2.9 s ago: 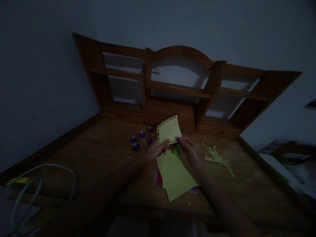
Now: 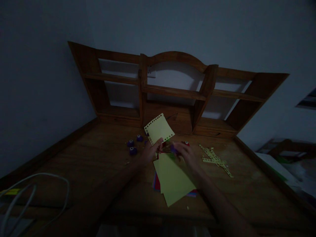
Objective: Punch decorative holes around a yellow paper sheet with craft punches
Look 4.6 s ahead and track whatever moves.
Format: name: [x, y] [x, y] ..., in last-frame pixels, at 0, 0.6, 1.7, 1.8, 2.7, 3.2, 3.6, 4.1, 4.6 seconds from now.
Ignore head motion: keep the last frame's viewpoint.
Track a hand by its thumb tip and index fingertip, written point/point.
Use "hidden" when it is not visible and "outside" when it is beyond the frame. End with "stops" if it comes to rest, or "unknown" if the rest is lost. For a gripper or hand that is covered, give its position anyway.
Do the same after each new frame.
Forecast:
yellow paper sheet with punched border: [159, 129] [160, 130] [161, 130] [161, 130] [166, 130] [161, 131] [162, 132] stops
purple craft punch: [173, 149] [167, 159] [166, 159] [167, 158] [165, 160] stops
left hand: [163, 139]/[161, 148] [164, 140]/[162, 147] [163, 141]/[162, 140] [163, 141]/[161, 140] [162, 138]/[161, 138] [158, 135]/[157, 138] [159, 135]/[158, 138] [164, 140]/[163, 136] [164, 140]/[163, 138]
right hand: [175, 145]/[170, 148] [163, 163]/[163, 160] [163, 162]/[163, 159] [164, 160]/[163, 158] [175, 148]/[173, 148] [181, 147]/[179, 143] [183, 150]/[179, 145] [183, 145]/[182, 140] [179, 144]/[181, 138]

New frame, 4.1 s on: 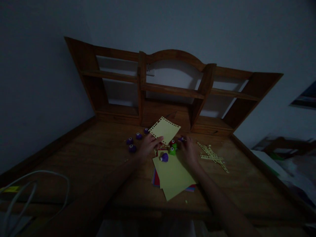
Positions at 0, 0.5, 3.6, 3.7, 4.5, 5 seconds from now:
yellow paper sheet with punched border: [164, 130] [164, 131] [159, 129] [159, 129] stops
red craft punch: hidden hidden [201, 165] [193, 140] [177, 136] [176, 133]
left hand: [163, 138]/[162, 134] [163, 138]/[163, 135] [161, 138]/[161, 140] [161, 139]/[161, 139] [163, 141]/[163, 148] [162, 140]/[162, 147]
right hand: [182, 142]/[181, 138] [178, 142]/[180, 136] [200, 179]/[205, 151] [193, 146]/[193, 129] [179, 134]/[176, 132] [177, 136]/[178, 133]

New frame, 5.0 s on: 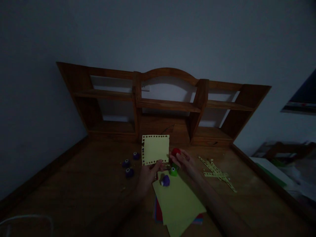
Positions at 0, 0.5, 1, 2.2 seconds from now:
red craft punch: [176, 153] [175, 155] [173, 157] [172, 159]
right hand: [178, 156]/[178, 151] [180, 156]/[178, 152] [178, 156]/[175, 158] [174, 159]/[173, 159]

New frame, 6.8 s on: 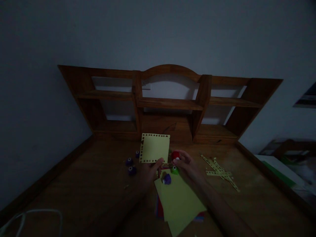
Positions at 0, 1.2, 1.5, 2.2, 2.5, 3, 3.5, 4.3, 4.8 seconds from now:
yellow paper sheet with punched border: [155, 148] [162, 147] [164, 148] [165, 149] [165, 150] [165, 149] [163, 149] stops
red craft punch: [176, 156] [171, 164] stops
left hand: [161, 159]/[160, 169] [165, 162]/[164, 171] [165, 163]/[164, 172] [166, 164]/[165, 171] [167, 165]/[165, 173] [168, 167]/[165, 175] [166, 164]/[165, 171] stops
right hand: [176, 161]/[176, 151] [171, 169]/[171, 161] [171, 168]/[170, 165] [170, 169]/[169, 165] [171, 169]/[169, 167] [170, 169]/[171, 170] [170, 168]/[169, 166] stops

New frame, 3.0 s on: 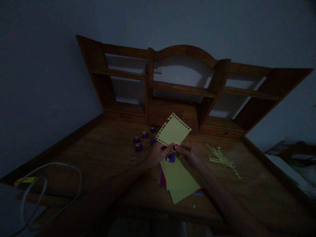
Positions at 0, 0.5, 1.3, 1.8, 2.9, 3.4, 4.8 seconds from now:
yellow paper sheet with punched border: [173, 130] [170, 130] [169, 130] [169, 130] [169, 129] [163, 127] [167, 129]
left hand: [174, 146]/[170, 153] [172, 143]/[170, 150] [172, 143]/[170, 151] [172, 143]/[169, 151] [172, 143]/[169, 152] [167, 138]/[165, 148] [170, 141]/[168, 151]
right hand: [176, 148]/[177, 149] [177, 146]/[175, 145] [178, 145]/[176, 144] [178, 146]/[177, 145] [179, 146]/[177, 145] [181, 144]/[179, 144] [181, 142]/[178, 143]

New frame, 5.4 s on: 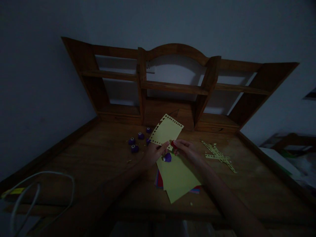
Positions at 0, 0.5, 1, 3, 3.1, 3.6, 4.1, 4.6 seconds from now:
yellow paper sheet with punched border: [166, 131] [167, 131] [168, 132] [159, 130] [159, 130] [164, 132] [166, 132] [163, 131]
red craft punch: [173, 144] [173, 144] [173, 145] [171, 144] [172, 144] [177, 147] [180, 147] [181, 147]
left hand: [169, 143]/[166, 153] [169, 144]/[166, 154] [170, 145]/[166, 153] [162, 136]/[165, 143] [161, 135]/[164, 144] [165, 138]/[166, 150] [167, 140]/[169, 143] [164, 138]/[166, 147]
right hand: [175, 143]/[172, 145] [174, 144]/[173, 147] [174, 143]/[175, 149] [173, 144]/[171, 144] [174, 143]/[171, 143] [171, 150]/[171, 148] stops

